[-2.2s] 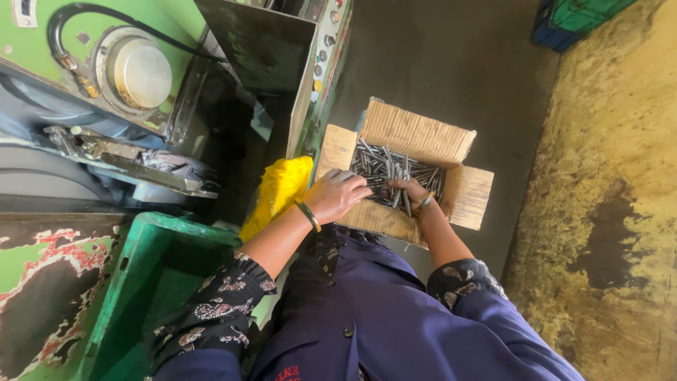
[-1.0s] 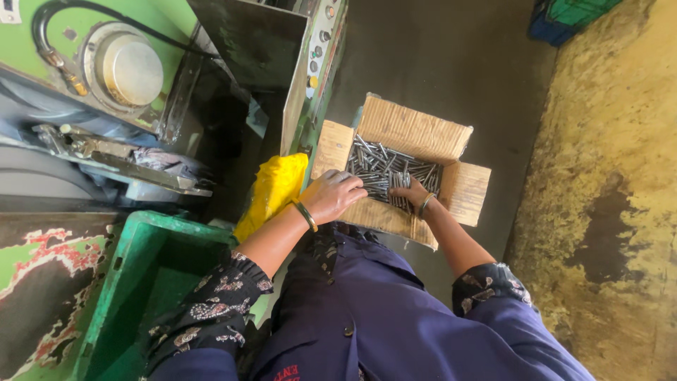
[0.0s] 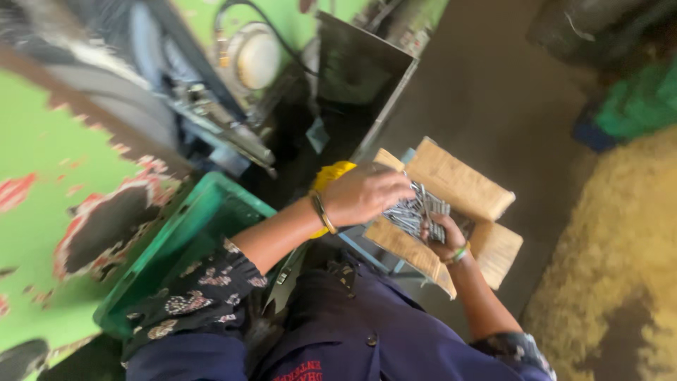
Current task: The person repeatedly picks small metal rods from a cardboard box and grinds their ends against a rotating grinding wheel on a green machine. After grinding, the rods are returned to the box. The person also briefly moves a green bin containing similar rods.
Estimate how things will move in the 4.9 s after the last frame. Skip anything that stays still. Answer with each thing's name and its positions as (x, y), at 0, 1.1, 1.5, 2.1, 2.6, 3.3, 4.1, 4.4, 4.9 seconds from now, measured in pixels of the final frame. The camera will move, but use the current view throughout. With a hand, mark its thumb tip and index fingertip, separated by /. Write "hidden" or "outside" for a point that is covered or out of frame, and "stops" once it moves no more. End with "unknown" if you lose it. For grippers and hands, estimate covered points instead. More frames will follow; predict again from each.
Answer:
bunch of small metal rods: (432, 215) (303, 157) (305, 159) (314, 152) (307, 163) (315, 155) (306, 170) (307, 163) (316, 159)
left hand: (394, 203)/(410, 196) (246, 123)/(199, 94) (272, 153)/(200, 99) (257, 141)/(201, 98) (269, 147)/(203, 95) (267, 145)/(204, 100) (269, 149)/(205, 98) (274, 155)/(203, 99) (269, 147)/(202, 98)
right hand: (431, 213)/(420, 210) (303, 157)/(291, 151) (300, 155)/(298, 153) (307, 146)/(305, 142) (305, 159)/(299, 161) (309, 144)/(306, 142) (303, 168)/(289, 150) (300, 156)/(297, 158) (305, 147)/(304, 139)

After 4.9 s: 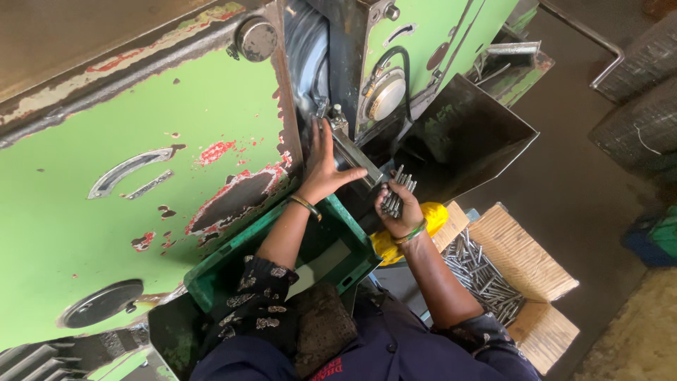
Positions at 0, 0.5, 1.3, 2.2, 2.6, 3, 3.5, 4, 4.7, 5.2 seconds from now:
left hand: (364, 173)/(322, 117) (351, 157)/(323, 116) (357, 160)/(323, 115) (356, 161)/(324, 116) (351, 153)/(324, 114) (366, 175)/(323, 114) (364, 171)/(323, 117) (358, 165)/(323, 118) (365, 179)/(322, 116) (347, 147)/(324, 114)
right hand: (392, 181)/(391, 174) (397, 180)/(393, 175) (394, 184)/(387, 179) (404, 180)/(399, 178) (392, 195)/(386, 196) (388, 186)/(383, 185) (400, 182)/(397, 179) (406, 179)/(401, 178) (388, 189)/(382, 190) (401, 181)/(396, 178)

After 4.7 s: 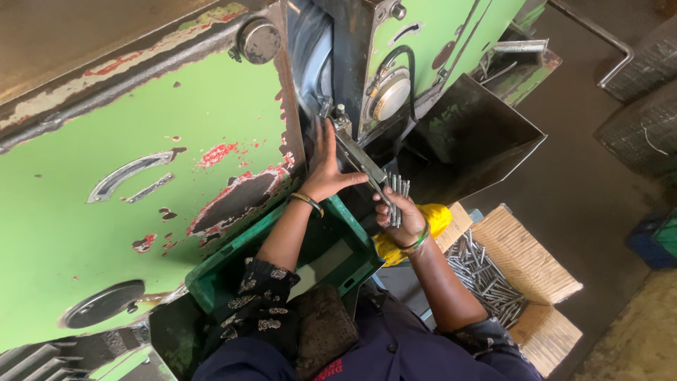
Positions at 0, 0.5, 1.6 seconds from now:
left hand: (367, 179)/(325, 116) (349, 147)/(326, 113) (353, 157)/(326, 119)
right hand: (391, 190)/(385, 190) (403, 181)/(398, 178) (407, 194)/(391, 179)

